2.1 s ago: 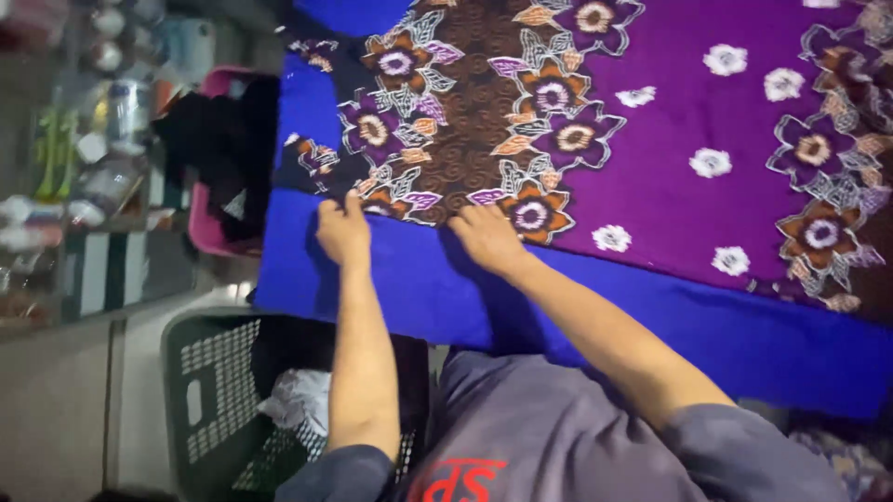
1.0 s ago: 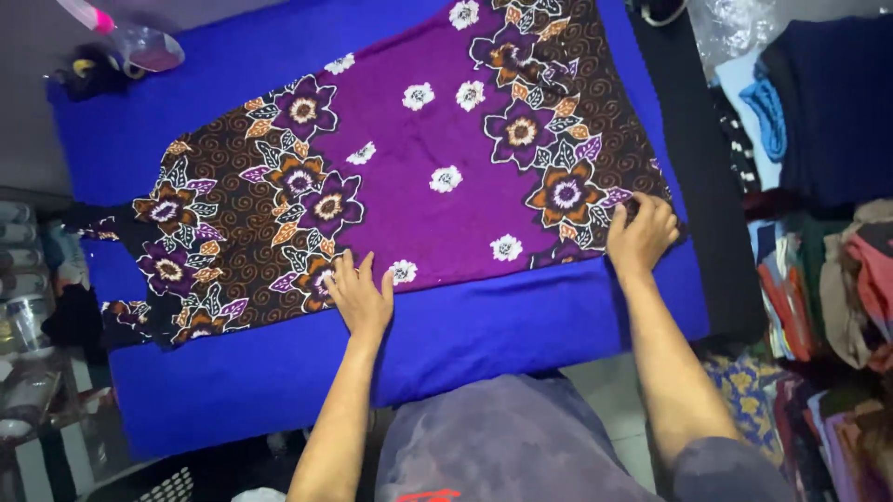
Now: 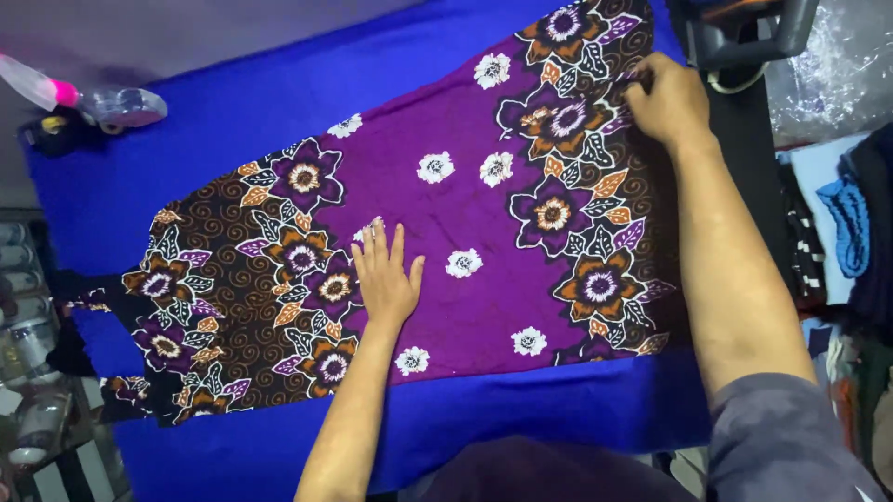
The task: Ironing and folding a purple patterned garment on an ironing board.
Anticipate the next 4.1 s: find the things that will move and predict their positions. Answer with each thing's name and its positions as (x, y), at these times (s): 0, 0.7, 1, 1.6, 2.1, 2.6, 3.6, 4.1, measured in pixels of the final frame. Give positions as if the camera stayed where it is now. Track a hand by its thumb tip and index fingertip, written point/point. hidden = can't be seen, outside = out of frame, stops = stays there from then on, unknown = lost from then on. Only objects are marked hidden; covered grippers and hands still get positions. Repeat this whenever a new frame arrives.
purple floral dress: (419, 244) (427, 245) (426, 261) (438, 288) (431, 280) (431, 269) (432, 258) (418, 239)
left hand: (422, 257)/(397, 224) (395, 226)/(390, 217) (396, 283)/(394, 277) (421, 347)/(422, 343) (427, 362)/(428, 355) (483, 321)/(457, 279) (482, 320)/(458, 277) (417, 249)/(408, 227)
right hand: (628, 89)/(636, 74) (672, 87)/(666, 89) (762, 167)/(736, 185) (705, 302)/(713, 296) (691, 331)/(705, 331) (641, 248)/(639, 217) (636, 268)/(655, 236) (583, 195)/(603, 174)

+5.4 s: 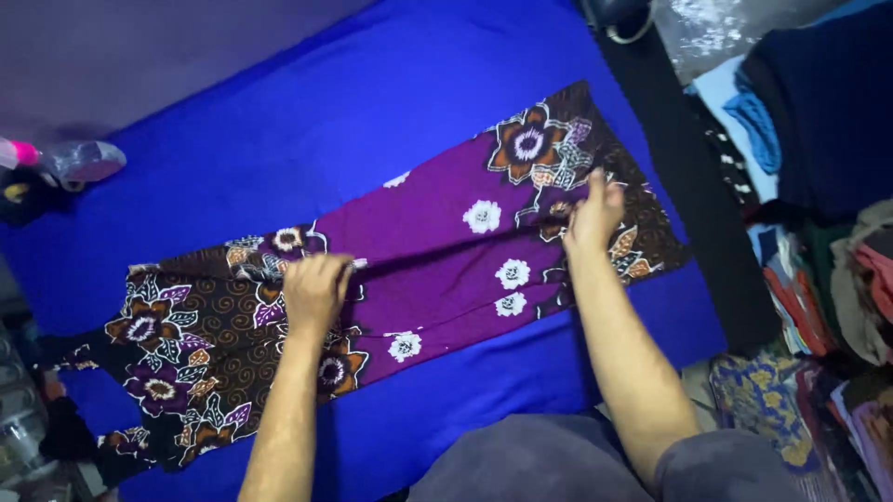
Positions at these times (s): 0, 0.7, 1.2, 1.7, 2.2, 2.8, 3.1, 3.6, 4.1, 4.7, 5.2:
purple floral dress: (405, 272) (403, 308) (365, 310) (351, 308) (329, 306) (313, 336) (313, 344) (323, 349) (319, 336) (285, 353) (316, 348)
left hand: (352, 267)/(347, 259) (400, 331)/(394, 323) (347, 348)/(337, 336) (192, 337)/(184, 329) (183, 288)/(175, 301) (173, 384)/(176, 381) (169, 395)/(173, 390) (167, 402)/(167, 402) (62, 370)/(49, 375) (126, 403)/(130, 399) (179, 411)/(170, 415)
right hand: (596, 171)/(595, 185) (635, 244)/(650, 240) (488, 257)/(502, 239) (249, 320)/(246, 306) (233, 306)/(228, 299) (229, 388)/(225, 385) (232, 394)/(225, 392) (242, 406)/(241, 400) (253, 404)/(246, 392) (246, 388)/(239, 380) (254, 413)/(234, 402)

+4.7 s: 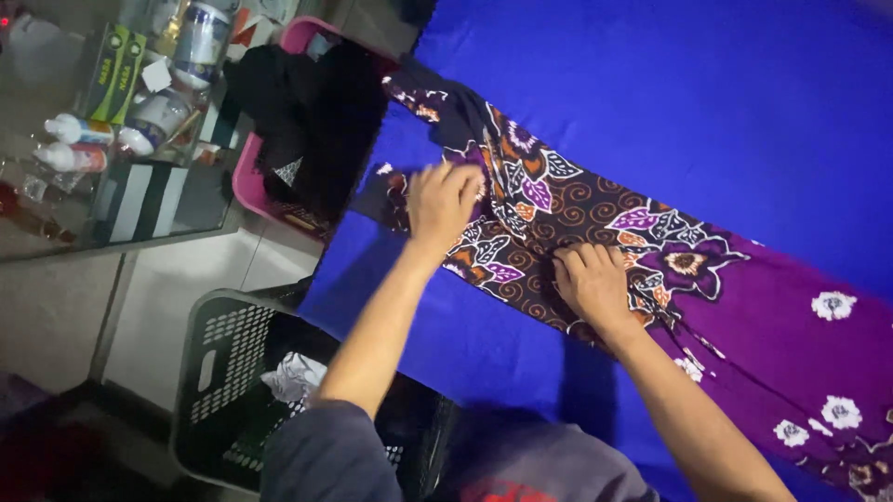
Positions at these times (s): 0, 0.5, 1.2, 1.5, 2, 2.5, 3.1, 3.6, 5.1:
purple floral dress: (684, 307) (694, 322) (742, 347) (775, 369) (794, 385) (817, 400) (795, 391) (800, 396) (784, 355)
left hand: (478, 179)/(476, 175) (503, 230)/(486, 220) (580, 303)/(582, 298) (656, 358)/(671, 346) (781, 430)/(806, 418) (789, 430)/(799, 426) (786, 437)/(789, 431) (781, 442)/(797, 439) outside
right hand: (557, 263)/(560, 253) (562, 299)/(564, 278) (677, 371)/(683, 367) (736, 423)/(751, 421) outside outside outside outside outside

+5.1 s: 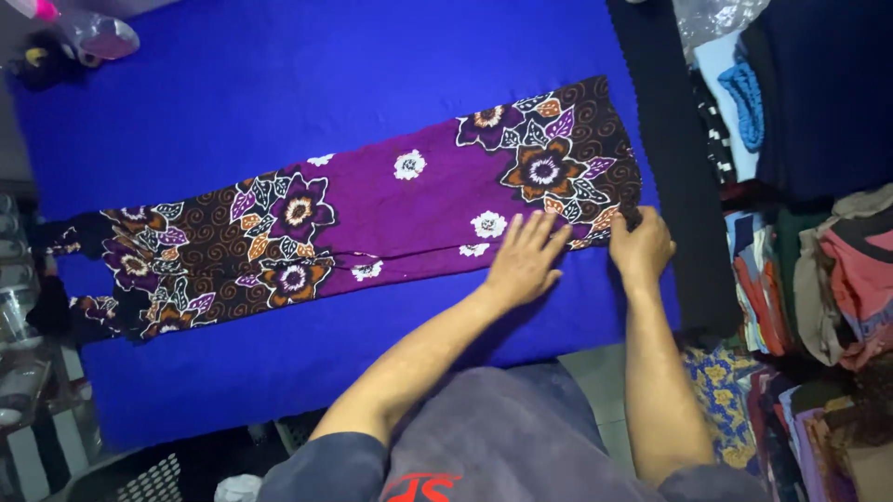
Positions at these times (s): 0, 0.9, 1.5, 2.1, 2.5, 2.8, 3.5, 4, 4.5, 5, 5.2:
purple floral dress: (377, 216) (319, 232) (242, 253) (217, 266) (171, 271) (214, 265) (227, 265) (256, 268) (231, 263) (250, 268) (233, 277)
left hand: (562, 276)/(567, 225) (502, 241)/(491, 205) (342, 289)/(348, 284) (269, 316)/(271, 306) (222, 330)/(196, 331) (325, 300)/(299, 272) (376, 287)/(369, 267) (351, 283)/(351, 250) (227, 280)/(241, 279) (226, 288)/(219, 289) (185, 316)/(161, 313)
right hand: (617, 216)/(639, 212) (508, 128)/(507, 120) (274, 211)/(269, 189) (213, 247)/(209, 225) (198, 262)/(206, 229) (364, 222)/(383, 202) (377, 210)/(383, 202) (370, 213)/(379, 199) (197, 311)/(200, 288) (288, 273)/(295, 261) (226, 263)/(234, 251)

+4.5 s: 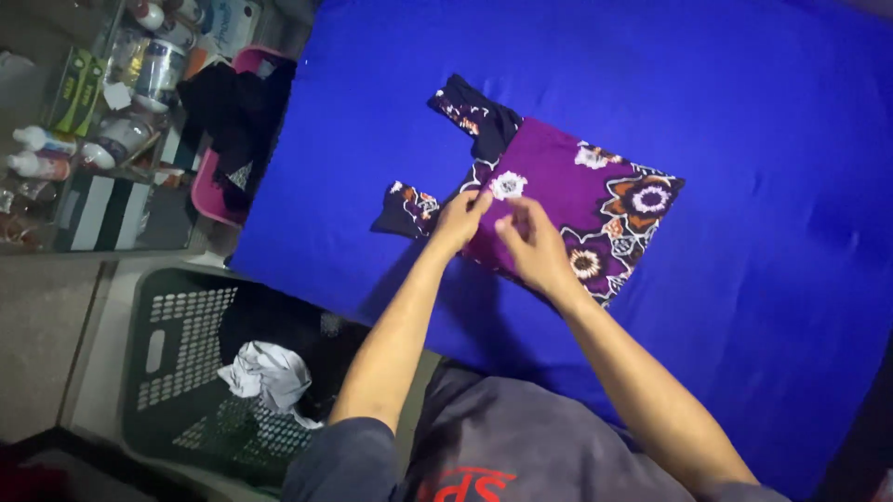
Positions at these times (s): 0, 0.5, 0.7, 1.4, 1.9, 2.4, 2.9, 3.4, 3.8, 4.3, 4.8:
purple floral dress: (558, 202) (559, 217) (559, 221) (568, 224) (592, 226) (601, 234) (603, 242) (618, 253) (644, 261) (640, 250) (640, 250)
left hand: (489, 195)/(484, 196) (492, 204)/(474, 196) (455, 209)/(436, 191) (490, 238)/(477, 223) (513, 235)/(499, 209) (514, 228)/(486, 203) (536, 220)/(506, 211) (558, 229)/(534, 209) (578, 239)/(551, 215) (560, 201)/(554, 200) (548, 199)/(544, 204)
right hand: (499, 224)/(507, 202) (578, 239)/(582, 229) (548, 197)/(554, 187) (532, 136)/(543, 113) (557, 192)/(568, 163) (663, 258)/(710, 250) (658, 273)/(678, 281) (687, 285)/(699, 282) (716, 287)/(728, 282) (635, 174)/(672, 150) outside

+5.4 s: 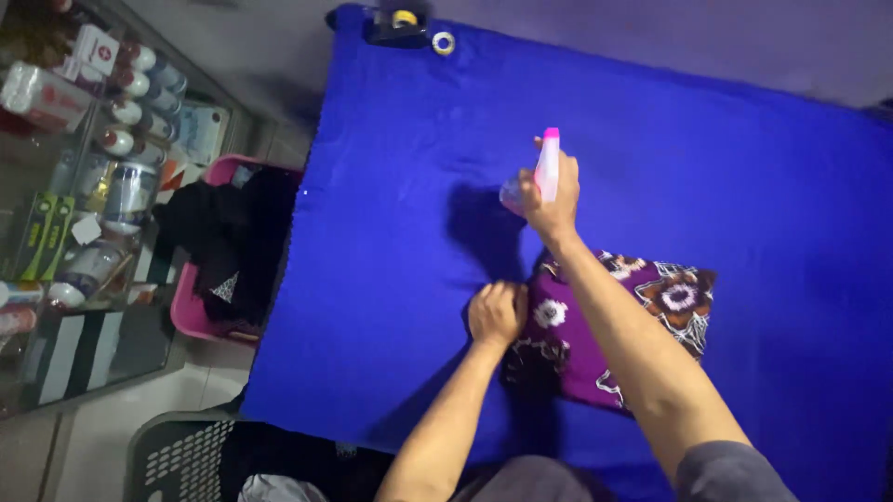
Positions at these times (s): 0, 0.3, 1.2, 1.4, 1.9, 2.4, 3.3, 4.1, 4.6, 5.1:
purple floral dress: (614, 332) (614, 332) (614, 332) (614, 332) (614, 332) (614, 332) (616, 332) (614, 343) (722, 400) outside
clear spray bottle with pink nozzle: (533, 184) (631, 313) (620, 447) (655, 451) (626, 419) (674, 217) (637, 186) stops
left hand: (524, 289)/(519, 293) (534, 289)/(531, 288) (530, 362)/(495, 337) (523, 364)/(488, 341) (526, 339)/(495, 313) (543, 322)/(518, 298) (554, 322)/(523, 302) (566, 317)/(541, 298) (668, 365)/(659, 334) outside
right hand: (524, 172)/(540, 142) (637, 315)/(658, 283) (625, 444)/(623, 419) (672, 437)/(676, 420) (631, 413)/(638, 392) (684, 205)/(703, 193) (684, 353)/(710, 357) (680, 365)/(698, 358) (789, 426)/(800, 401) outside

